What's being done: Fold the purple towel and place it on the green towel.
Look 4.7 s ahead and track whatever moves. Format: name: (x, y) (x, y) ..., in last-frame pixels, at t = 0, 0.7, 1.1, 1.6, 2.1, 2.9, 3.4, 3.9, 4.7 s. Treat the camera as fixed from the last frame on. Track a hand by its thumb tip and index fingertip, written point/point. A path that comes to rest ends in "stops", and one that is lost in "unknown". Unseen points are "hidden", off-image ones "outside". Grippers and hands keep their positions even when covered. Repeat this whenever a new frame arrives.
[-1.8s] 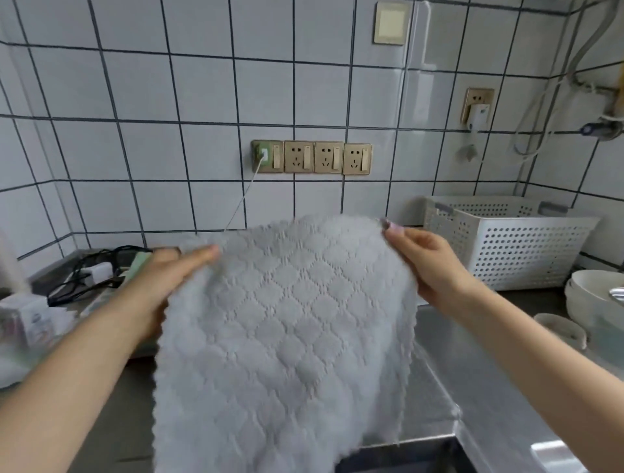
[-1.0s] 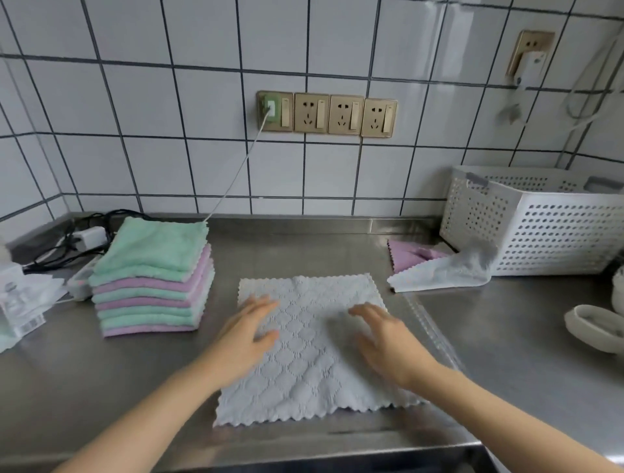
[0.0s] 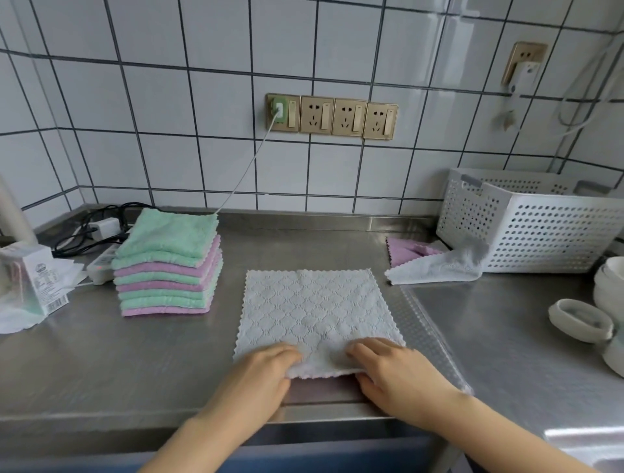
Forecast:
purple and grey towel: (315, 322) (314, 332) (313, 332) (314, 334) (310, 331) (311, 335) (316, 338) (317, 336) (322, 355)
left hand: (283, 372)/(307, 358) (240, 309)/(239, 314) (241, 306)/(238, 311) (240, 310)/(232, 298) (339, 391)/(335, 344) (288, 381)/(271, 351) (357, 390)/(355, 369) (354, 384)/(353, 355) (288, 377)/(295, 379)
right hand: (365, 373)/(354, 358) (401, 313)/(412, 330) (385, 304)/(391, 321) (386, 305)/(392, 306) (351, 368)/(353, 348) (395, 368)/(359, 346) (377, 381)/(362, 366) (376, 369)/(358, 375) (357, 379)/(349, 374)

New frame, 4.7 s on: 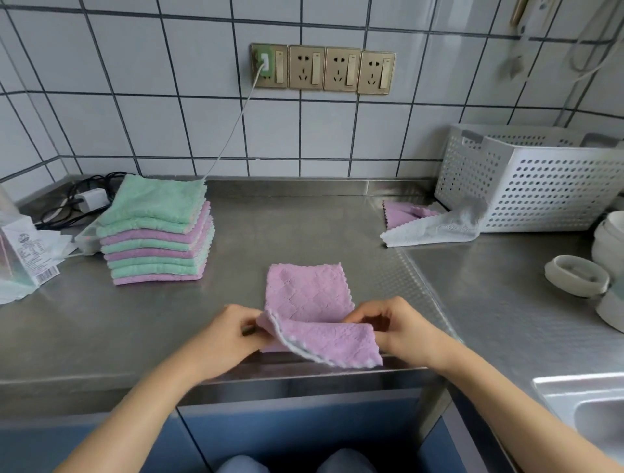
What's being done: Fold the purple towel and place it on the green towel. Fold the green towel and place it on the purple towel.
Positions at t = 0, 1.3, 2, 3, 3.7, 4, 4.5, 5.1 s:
purple and grey towel: (314, 314) (318, 295) (310, 297) (308, 293) (152, 191) (155, 192) (167, 193) (153, 189)
left hand: (281, 336)/(288, 337) (281, 279)/(283, 249) (279, 298)/(301, 269) (282, 288)/(252, 250) (123, 183)/(129, 162) (125, 186)/(127, 170) (128, 184)/(141, 180) (336, 233)/(343, 231)
right hand: (349, 336)/(341, 331) (341, 271)/(352, 250) (331, 280)/(333, 249) (329, 294)/(332, 263) (182, 192)/(180, 178) (183, 189)/(180, 175) (210, 210)/(213, 203) (407, 246)/(398, 234)

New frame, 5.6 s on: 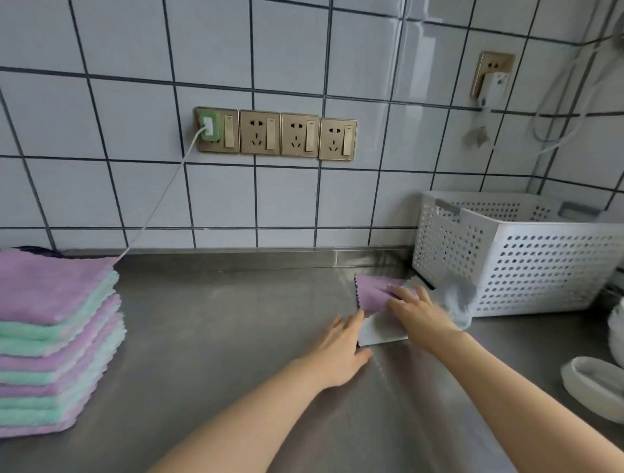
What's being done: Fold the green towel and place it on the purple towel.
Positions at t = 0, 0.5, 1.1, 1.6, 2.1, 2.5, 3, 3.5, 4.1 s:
purple and grey towel: (405, 310) (382, 337) (239, 406) (232, 469) (235, 404) (219, 401) (226, 396) (222, 405) (239, 424)
left hand: (370, 346)/(361, 307) (338, 356)/(339, 355) (13, 274)/(45, 255) (134, 355)/(89, 363) (208, 397)/(212, 336) outside/(230, 441) outside/(134, 443) outside (110, 412)/(107, 429)
right hand: (414, 323)/(387, 301) (398, 375)/(405, 358) (394, 293)/(407, 298) (328, 370)/(347, 366) (291, 369)/(286, 351) outside (327, 468)/(288, 442) (331, 466)/(313, 456) (335, 383)/(345, 406)

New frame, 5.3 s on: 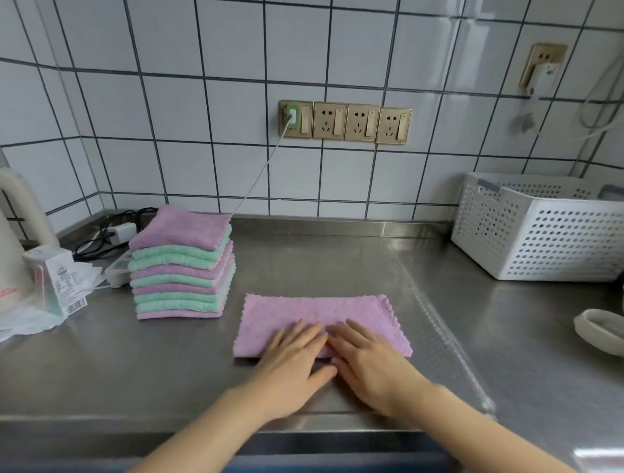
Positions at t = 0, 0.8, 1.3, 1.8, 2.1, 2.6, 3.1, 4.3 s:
purple and grey towel: (320, 322) (308, 334) (331, 365) (317, 368) (316, 383) (310, 332) (309, 333) (303, 315)
left hand: (337, 362)/(328, 326) (332, 390)/(333, 346) (306, 374)/(332, 361) (281, 396)/(305, 364) (262, 402)/(280, 383) (273, 329)/(266, 343) (273, 329)/(266, 341) (275, 319)/(280, 296)
right hand: (333, 354)/(325, 338) (374, 367)/(367, 367) (397, 389)/(382, 346) (358, 379)/(341, 360) (363, 394)/(347, 384) (341, 317)/(350, 335) (351, 328)/(355, 330) (341, 323)/(350, 303)

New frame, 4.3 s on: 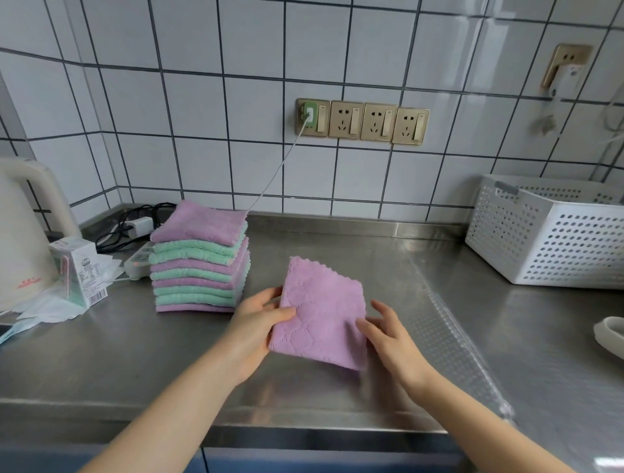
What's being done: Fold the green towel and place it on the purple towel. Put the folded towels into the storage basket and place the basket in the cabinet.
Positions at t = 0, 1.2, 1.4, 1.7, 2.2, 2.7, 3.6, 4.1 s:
purple and grey towel: (320, 313) (206, 230) (206, 233) (204, 226) (204, 215) stops
white perforated storage basket: (549, 230) (549, 230) (549, 230) (549, 230) (549, 230) (549, 230) (572, 195) (567, 202)
left hand: (293, 316)/(297, 293) (183, 223)/(185, 223) (188, 228)/(184, 225) (175, 229)/(172, 215) (175, 189)/(178, 181) (385, 174)/(393, 165) (514, 185)/(508, 186) (513, 186)/(507, 191)
right hand: (357, 322)/(366, 303) (231, 238)/(232, 223) (230, 243)/(232, 230) (229, 235)/(232, 223) (286, 210)/(283, 211) (473, 179)/(467, 174) outside outside

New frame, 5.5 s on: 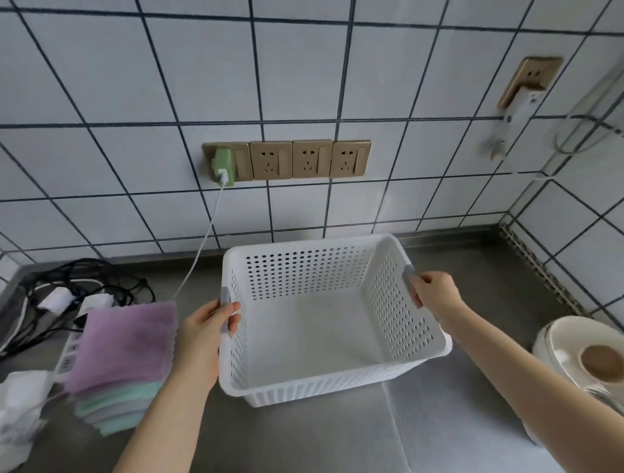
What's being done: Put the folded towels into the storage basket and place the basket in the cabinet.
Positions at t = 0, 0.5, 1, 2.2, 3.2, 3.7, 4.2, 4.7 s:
purple and grey towel: (125, 343) (125, 343) (125, 343) (125, 364) (127, 355) (74, 340) (175, 259) (295, 295)
stack of folded green and purple towels: (119, 402) (119, 402) (119, 402) (105, 416) (107, 411) (62, 411) (177, 338) (306, 342)
left hand: (239, 308)/(239, 305) (230, 316)/(229, 311) (154, 336)/(160, 326) (82, 383)/(82, 389) (91, 371)/(101, 389) (12, 372)/(50, 365) (117, 295)/(149, 286) (278, 315)/(280, 322)
right hand: (410, 268)/(414, 296) (404, 293)/(406, 302) (357, 267)/(348, 253) (153, 371)/(152, 390) (151, 364)/(151, 390) (105, 350)/(135, 363) (224, 275)/(229, 290) (328, 307)/(326, 318)

